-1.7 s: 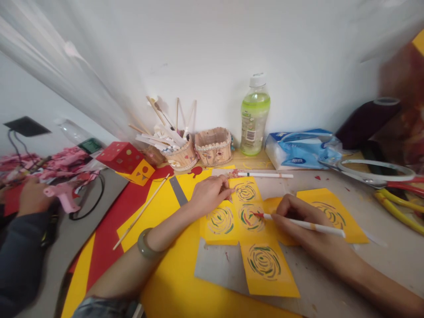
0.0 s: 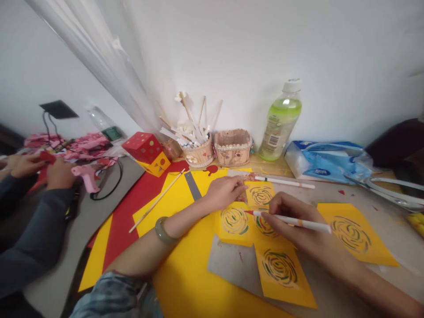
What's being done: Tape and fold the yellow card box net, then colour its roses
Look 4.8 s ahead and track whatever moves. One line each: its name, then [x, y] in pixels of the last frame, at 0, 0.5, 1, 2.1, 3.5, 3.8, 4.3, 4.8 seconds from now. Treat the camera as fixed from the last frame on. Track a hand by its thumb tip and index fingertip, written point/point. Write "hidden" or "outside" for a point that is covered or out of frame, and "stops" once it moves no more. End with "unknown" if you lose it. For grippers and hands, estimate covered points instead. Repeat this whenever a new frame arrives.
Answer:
white marker with red tip: [290, 221] [278, 233] [271, 234] [278, 233] [288, 236] [287, 236] [285, 240] [287, 232]
right hand: [264, 211]/[276, 221] [257, 224]/[267, 234] [248, 222]/[260, 234] [257, 222]/[269, 232] [262, 224]/[276, 237] [260, 225]/[275, 237] [259, 227]/[274, 239] [262, 222]/[273, 233]

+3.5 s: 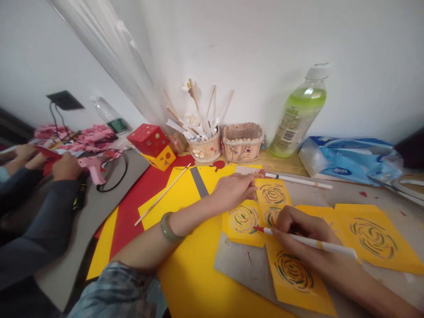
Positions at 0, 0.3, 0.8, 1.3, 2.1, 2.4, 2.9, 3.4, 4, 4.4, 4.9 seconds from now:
white marker with red tip: [305, 240] [304, 240] [302, 245] [304, 236] [306, 237] [311, 229] [286, 236] [272, 235] [273, 236] [272, 237] [276, 240]
right hand: [275, 226]/[291, 240] [273, 226]/[290, 240] [272, 228]/[288, 242] [275, 223]/[287, 235] [276, 220]/[290, 234] [279, 214]/[294, 228] [260, 226]/[271, 236] [254, 226]/[259, 237] [254, 227]/[261, 240] [253, 227]/[260, 239] [257, 230]/[265, 242]

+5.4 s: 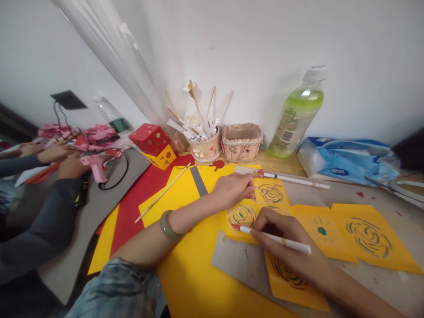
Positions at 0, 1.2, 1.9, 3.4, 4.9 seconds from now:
white marker with red tip: [273, 238] [281, 243] [289, 244] [262, 223] [262, 224]
left hand: [255, 188]/[250, 188] [255, 188]/[250, 188] [255, 188]/[250, 188] [250, 177]/[250, 181] [252, 178]/[251, 182]
right hand: [256, 231]/[265, 242] [262, 235]/[271, 244] [267, 236]/[278, 244] [252, 219]/[251, 227] [252, 220]/[250, 228]

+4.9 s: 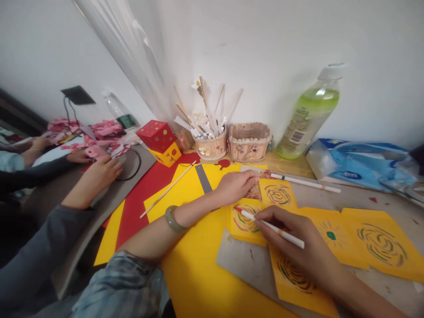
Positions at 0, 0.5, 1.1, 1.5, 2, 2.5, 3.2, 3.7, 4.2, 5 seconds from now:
white marker with red tip: [270, 225] [271, 227] [270, 230] [323, 204] [359, 186] [313, 193] [309, 197] [310, 195] [307, 195] [315, 194]
right hand: [259, 221]/[256, 229] [259, 222]/[257, 231] [259, 226]/[258, 235] [301, 195]/[302, 199] [344, 175]/[344, 187] [302, 189]/[301, 194] [298, 192]/[297, 200] [299, 190]/[300, 199] [298, 190]/[298, 199] [303, 190]/[303, 197]

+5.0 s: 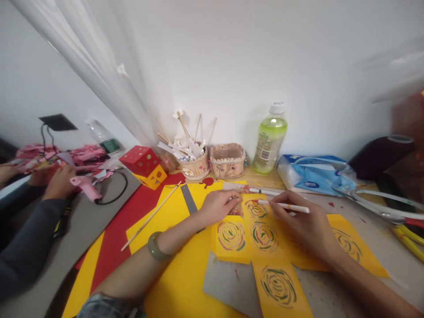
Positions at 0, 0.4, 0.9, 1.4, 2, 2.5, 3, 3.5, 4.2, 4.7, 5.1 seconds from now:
white marker with red tip: [282, 205] [283, 204] [281, 206] [293, 200] [289, 210] [287, 212] [288, 213] [288, 213] [291, 212] [291, 213] [294, 211]
right hand: [272, 203]/[274, 208] [272, 202]/[275, 208] [272, 203]/[274, 209] [281, 197]/[284, 202] [279, 206]/[282, 214] [277, 209]/[282, 217] [279, 209]/[284, 218] [278, 210]/[284, 219] [281, 210]/[287, 218] [281, 211]/[287, 217] [284, 209]/[290, 216]

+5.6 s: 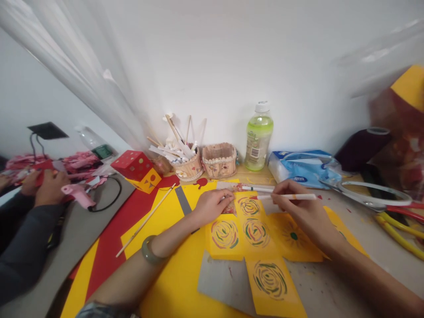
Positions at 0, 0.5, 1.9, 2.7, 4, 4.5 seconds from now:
white marker with red tip: [286, 197] [273, 202] [273, 203] [287, 196] [379, 228] [349, 235]
right hand: [274, 194]/[277, 200] [265, 200]/[268, 207] [266, 201]/[269, 208] [277, 196]/[281, 201] [332, 216]/[353, 229] [314, 222]/[335, 236]

